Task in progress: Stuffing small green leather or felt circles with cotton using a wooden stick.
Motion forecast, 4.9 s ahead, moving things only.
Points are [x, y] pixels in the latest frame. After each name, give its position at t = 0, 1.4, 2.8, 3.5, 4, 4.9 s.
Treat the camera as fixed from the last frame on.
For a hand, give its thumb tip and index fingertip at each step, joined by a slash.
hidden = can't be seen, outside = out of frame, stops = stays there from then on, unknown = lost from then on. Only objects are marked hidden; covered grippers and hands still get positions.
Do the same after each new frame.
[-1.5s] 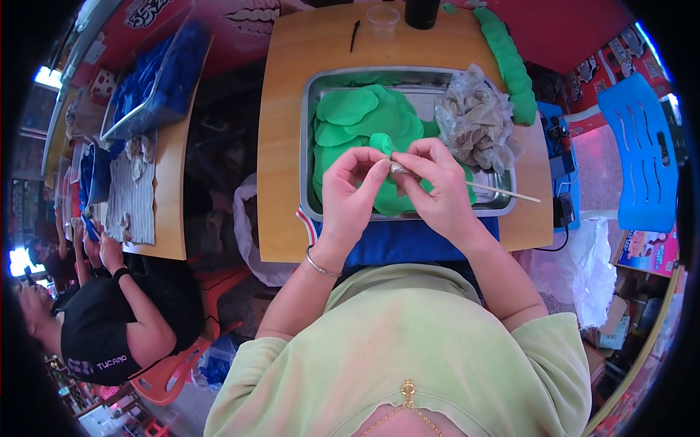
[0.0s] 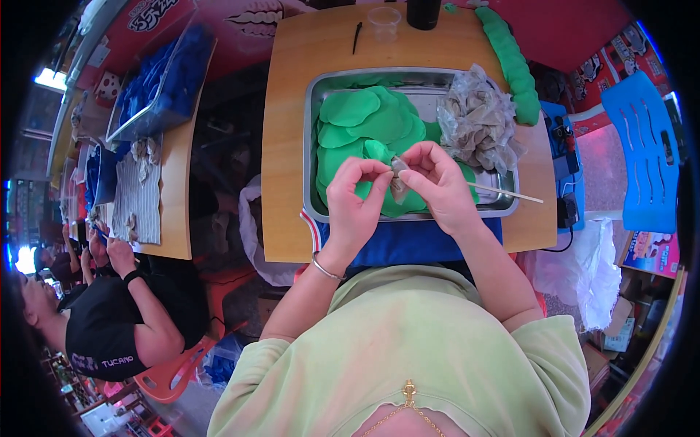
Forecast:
small grey translucent stuffing piece: [398, 178] [397, 181] [394, 187] [393, 191] [401, 188] [416, 172]
left hand: [391, 174]/[387, 169] [387, 168]/[389, 158] [386, 186]/[384, 181] [389, 192]/[388, 189] [388, 182]/[384, 181] [393, 179]/[392, 156]
right hand: [406, 168]/[411, 157] [411, 180]/[416, 163] [405, 190]/[406, 178] [402, 189]/[406, 181] [402, 200]/[404, 168] [427, 173]/[434, 158]

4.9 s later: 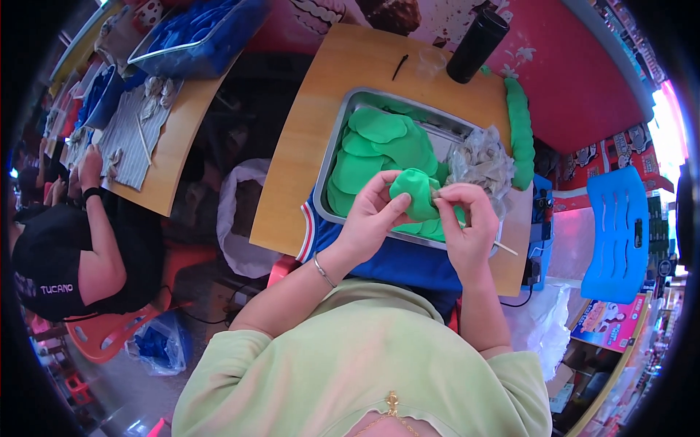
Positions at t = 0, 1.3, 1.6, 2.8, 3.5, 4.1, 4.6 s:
small grey translucent stuffing piece: [435, 193] hidden hidden hidden hidden [441, 174] hidden
green felt circle: [413, 193] [418, 208] [418, 200] [436, 221] [477, 226] [440, 189] [441, 201]
left hand: [411, 194]/[413, 175] [428, 217]/[425, 193] [425, 204]/[425, 190] [380, 157]/[451, 176] [372, 157]/[437, 161] [437, 199]/[445, 177] [445, 204]/[444, 187]
right hand: [444, 197]/[454, 186] [423, 227]/[427, 200] [429, 217]/[448, 207] [443, 213]/[452, 191] [460, 186]/[460, 171] [457, 180]/[463, 163] [484, 178]/[451, 170]

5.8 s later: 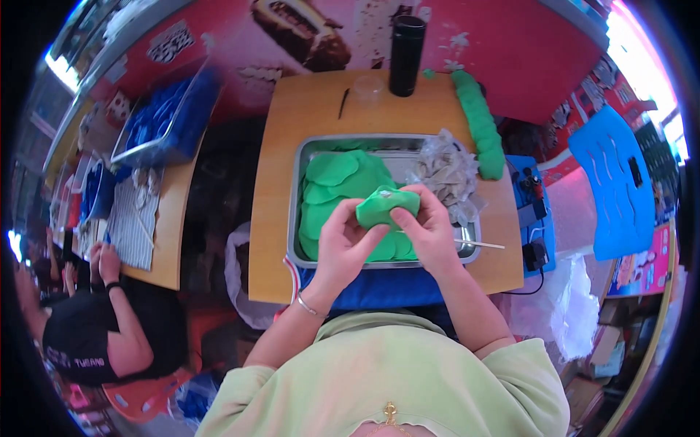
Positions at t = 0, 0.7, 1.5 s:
green felt circle: [387, 206] [384, 210] [415, 225]
left hand: [391, 226]/[379, 204] [384, 230]/[377, 204] [397, 222]/[412, 211]
right hand: [395, 209]/[397, 195] [392, 222]/[397, 192] [417, 235]/[434, 222]

